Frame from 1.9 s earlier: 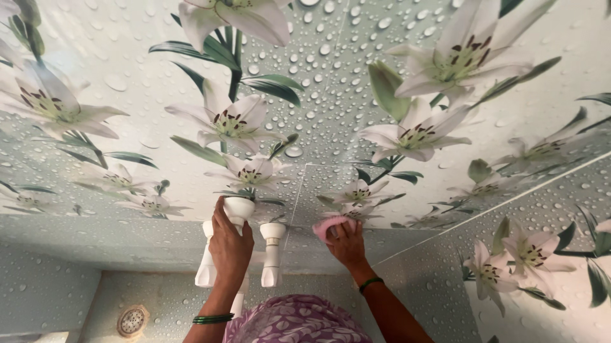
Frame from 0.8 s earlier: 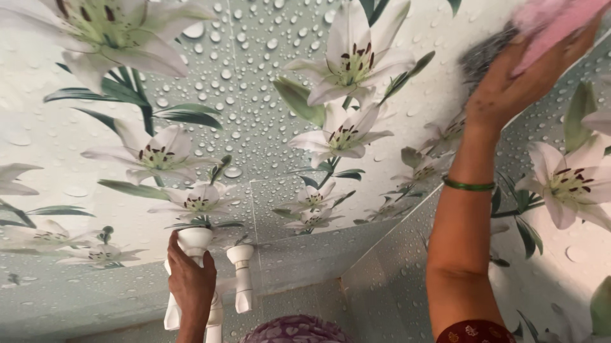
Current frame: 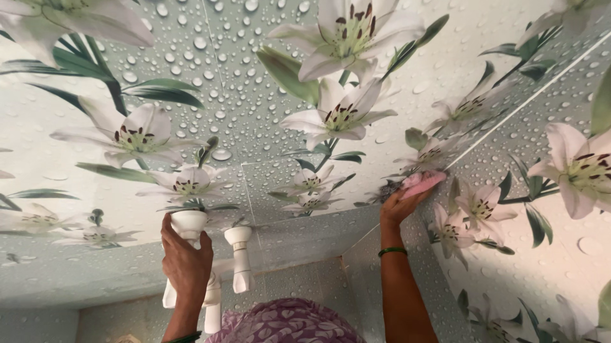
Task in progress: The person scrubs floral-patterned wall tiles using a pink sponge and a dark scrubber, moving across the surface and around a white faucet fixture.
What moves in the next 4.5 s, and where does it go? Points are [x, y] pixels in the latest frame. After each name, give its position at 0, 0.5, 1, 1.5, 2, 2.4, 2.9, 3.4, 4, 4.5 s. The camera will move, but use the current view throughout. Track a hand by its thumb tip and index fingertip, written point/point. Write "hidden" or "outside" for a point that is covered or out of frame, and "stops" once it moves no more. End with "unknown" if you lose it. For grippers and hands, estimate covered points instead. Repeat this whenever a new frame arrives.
pink sponge with dark steel scrubber: [415, 185] [346, 206] [307, 150] [168, 45] outside [39, 169] [145, 268] [107, 227] outside [29, 175]
left hand: [204, 234]/[166, 215] [205, 234]/[166, 215] [201, 251]/[158, 232] [221, 297]/[191, 260] [167, 339]/[158, 290] outside/[132, 298] outside/[128, 318] outside/[129, 327] outside/[129, 331] outside/[122, 327]
right hand: [407, 186]/[439, 179] [347, 197]/[367, 192] [272, 170]/[306, 131] [114, 85]/[150, 21] outside [4, 203]/[19, 174] [135, 288]/[134, 272] [80, 250]/[87, 221] outside outside

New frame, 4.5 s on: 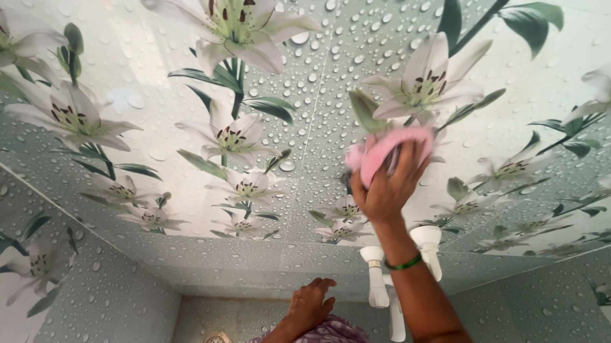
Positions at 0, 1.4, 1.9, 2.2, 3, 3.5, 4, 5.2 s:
pink sponge with dark steel scrubber: [389, 152] [385, 171] [470, 20] [430, 86] [336, 234] [342, 231] [399, 147] [365, 198]
left hand: [331, 301]/[333, 284] [342, 285]/[327, 248] [337, 280]/[319, 244] [331, 278]/[308, 241] [329, 292]/[305, 256] [327, 297]/[304, 260] [332, 294]/[310, 255] [328, 291]/[307, 254]
right hand: [357, 167]/[371, 140] [358, 180]/[373, 155] [425, 44]/outside [388, 112]/[413, 68] [325, 249]/[330, 236] [328, 246]/[334, 236] [365, 166]/[386, 131] [342, 209]/[350, 186]

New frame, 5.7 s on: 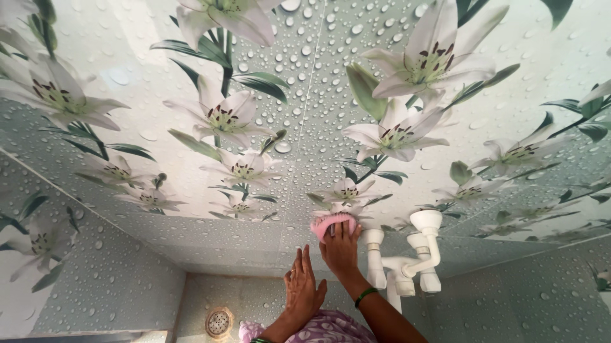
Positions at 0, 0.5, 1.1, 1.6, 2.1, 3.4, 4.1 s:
pink sponge with dark steel scrubber: [334, 226] [358, 183] [446, 1] [400, 104] [325, 208] [457, 4] [356, 193]
right hand: [322, 240]/[328, 226] [329, 198]/[346, 172] [391, 24]/outside [357, 122]/[389, 83] [310, 222]/[318, 205] [401, 27]/outside [330, 204]/[345, 184]

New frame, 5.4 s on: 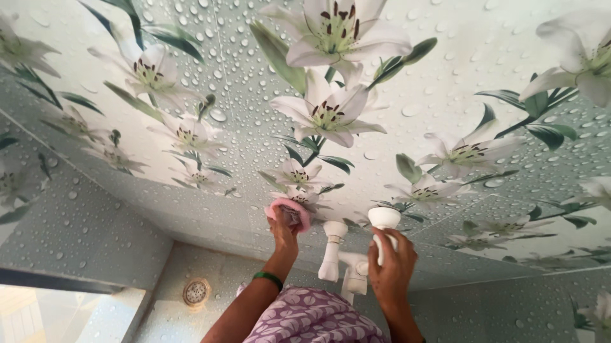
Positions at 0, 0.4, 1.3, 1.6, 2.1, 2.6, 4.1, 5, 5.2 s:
pink sponge with dark steel scrubber: [288, 214] [298, 217] outside outside [293, 174] [290, 217] outside [298, 219] [289, 224]
left hand: [275, 208]/[275, 207] [278, 202]/[282, 206] [416, 34]/outside [439, 15]/outside [336, 183]/[304, 161] [320, 221]/[288, 207] [427, 36]/outside [316, 236]/[307, 214] [307, 242]/[296, 220]
right hand: [367, 245]/[371, 228] [373, 251]/[384, 230] [370, 252]/[382, 227] [372, 253]/[383, 227] [377, 257]/[387, 231] [376, 256]/[386, 230] [373, 258]/[383, 233] [381, 261]/[388, 235] [381, 261]/[388, 235]

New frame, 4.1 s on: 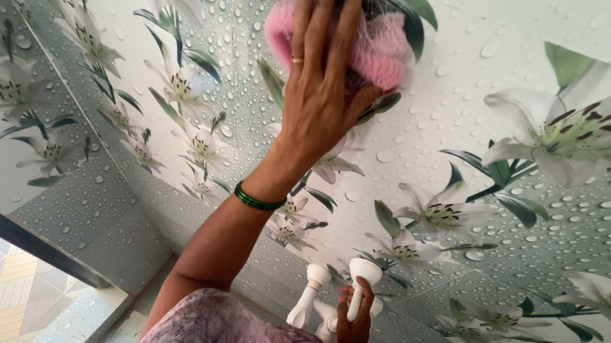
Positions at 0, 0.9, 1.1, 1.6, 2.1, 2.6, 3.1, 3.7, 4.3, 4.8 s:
pink sponge with dark steel scrubber: [336, 40] [286, 243] [276, 246] [288, 218] [309, 136] [347, 57] [300, 219] [280, 246] [315, 154] [356, 58]
left hand: [387, 90]/[347, 16] [299, 265]/[296, 240] [288, 268]/[284, 244] [305, 242]/[296, 216] [333, 175]/[328, 133] [370, 107]/[376, 52] [294, 237]/[318, 226] [270, 261]/[295, 259] [331, 189]/[338, 156] [380, 116]/[380, 52]
right hand: [343, 300]/[359, 277] [348, 304]/[361, 280] [348, 303]/[361, 279] [349, 304]/[363, 279] [356, 292]/[369, 283] [350, 281]/[380, 282] [343, 277]/[379, 280] [346, 278]/[383, 280] stops

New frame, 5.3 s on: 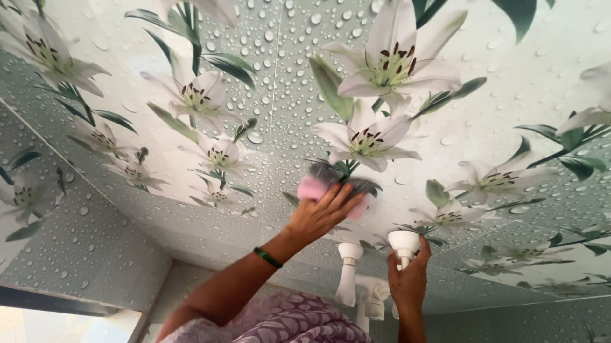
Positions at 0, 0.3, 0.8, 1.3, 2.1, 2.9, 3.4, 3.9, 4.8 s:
pink sponge with dark steel scrubber: [336, 190] [312, 226] [298, 235] [330, 178] [389, 48] [309, 226] [309, 218] [354, 120] [353, 156]
left hand: [346, 214]/[361, 196] [312, 241]/[332, 233] [297, 248]/[319, 237] [347, 195]/[358, 177] [401, 87]/[435, 36] [311, 240]/[332, 237] [307, 229]/[334, 228] [372, 152]/[395, 125] [368, 182]/[387, 162]

